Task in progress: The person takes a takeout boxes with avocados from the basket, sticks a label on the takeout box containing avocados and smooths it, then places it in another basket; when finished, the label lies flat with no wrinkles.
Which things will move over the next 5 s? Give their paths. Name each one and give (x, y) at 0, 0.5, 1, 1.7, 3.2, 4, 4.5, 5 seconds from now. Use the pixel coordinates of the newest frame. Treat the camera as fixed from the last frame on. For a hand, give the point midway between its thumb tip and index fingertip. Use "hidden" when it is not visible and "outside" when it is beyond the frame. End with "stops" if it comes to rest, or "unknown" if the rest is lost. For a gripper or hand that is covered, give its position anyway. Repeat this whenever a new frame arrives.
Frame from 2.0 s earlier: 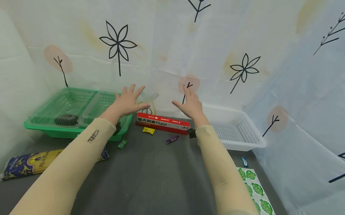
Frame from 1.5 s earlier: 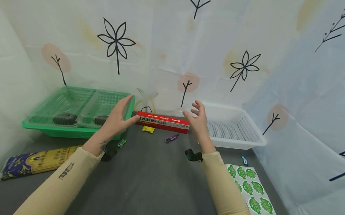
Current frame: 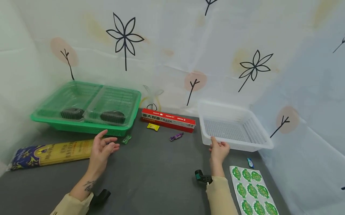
clear takeout box with avocado: (114, 107) (114, 107) (114, 107) (114, 105) (132, 102) (147, 167) (148, 183) (149, 185)
left hand: (106, 136) (96, 119) (98, 110) (105, 103) (107, 103) (117, 155) (121, 170) (121, 172)
right hand: (214, 139) (214, 138) (214, 139) (214, 139) (214, 138) (214, 139) (186, 167) (180, 180)

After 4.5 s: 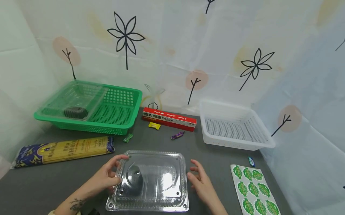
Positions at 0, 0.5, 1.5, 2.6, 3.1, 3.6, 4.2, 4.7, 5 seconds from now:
clear takeout box with avocado: (149, 181) (151, 184) (158, 156) (157, 153) stops
sheet of green labels: (253, 189) (253, 189) (253, 189) (253, 189) (251, 190) (248, 190) (221, 157) (172, 171) (172, 176)
round green label: (237, 172) (237, 172) (237, 172) (237, 172) (234, 173) (231, 173) (202, 137) (154, 147) (168, 154)
left hand: (122, 168) (122, 170) (133, 148) (114, 166) (116, 171) (117, 171) (135, 168) (156, 162) (161, 168)
right hand: (187, 165) (181, 179) (182, 151) (259, 189) unknown

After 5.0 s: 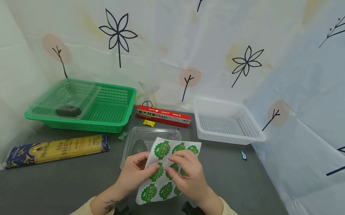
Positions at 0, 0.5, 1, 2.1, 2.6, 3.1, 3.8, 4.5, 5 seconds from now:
sheet of green labels: (166, 170) (153, 176) (147, 178) (74, 189) (85, 187) stops
round green label: (162, 149) (159, 159) (156, 166) (162, 150) (158, 144) (154, 137) (155, 141) (156, 145) (155, 145)
left hand: (156, 163) (158, 173) (146, 173) (61, 169) (88, 149) (147, 133) (150, 139) (150, 146) (144, 156)
right hand: (164, 164) (155, 168) (157, 170) (168, 156) (163, 148) (158, 136) (158, 142) (156, 146) (165, 150)

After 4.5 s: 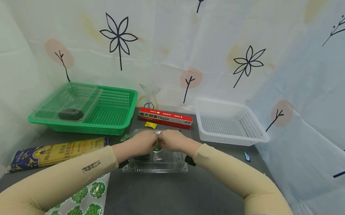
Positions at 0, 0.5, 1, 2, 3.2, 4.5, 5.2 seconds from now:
clear takeout box with avocado: (156, 155) (156, 155) (156, 155) (158, 151) (153, 155) (171, 139) (218, 111)
round green label: (157, 147) (156, 147) (156, 147) (156, 145) (154, 147) (170, 127) (216, 99)
left hand: (151, 148) (146, 158) (121, 149) (134, 146) (101, 124) stops
right hand: (158, 147) (166, 151) (181, 141) (179, 147) (173, 144) (189, 133) (230, 109)

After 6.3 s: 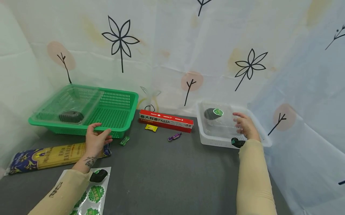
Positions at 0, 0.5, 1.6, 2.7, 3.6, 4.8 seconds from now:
clear takeout box with avocado: (70, 105) (70, 105) (70, 105) (70, 105) (70, 105) (80, 107)
left hand: (103, 126) (103, 126) (102, 126) (102, 126) (63, 115) (56, 103)
right hand: (232, 117) (232, 117) (230, 120) (220, 142) (217, 138) (216, 138)

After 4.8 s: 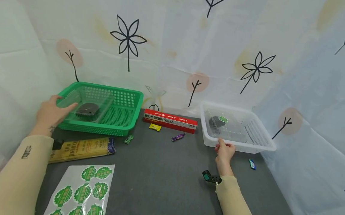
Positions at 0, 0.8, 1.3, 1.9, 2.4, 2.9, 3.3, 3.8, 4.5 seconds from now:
clear takeout box with avocado: (86, 104) (91, 106) (94, 105) (95, 105) (95, 102) (115, 105) (141, 137) (155, 174) (162, 169)
left hand: (63, 100) (71, 103) (74, 99) (73, 97) (72, 93) (89, 95) (112, 119) (131, 146) (134, 143)
right hand: (220, 140) (220, 140) (220, 140) (221, 139) (220, 139) (220, 139) (216, 141) (188, 156) (190, 169)

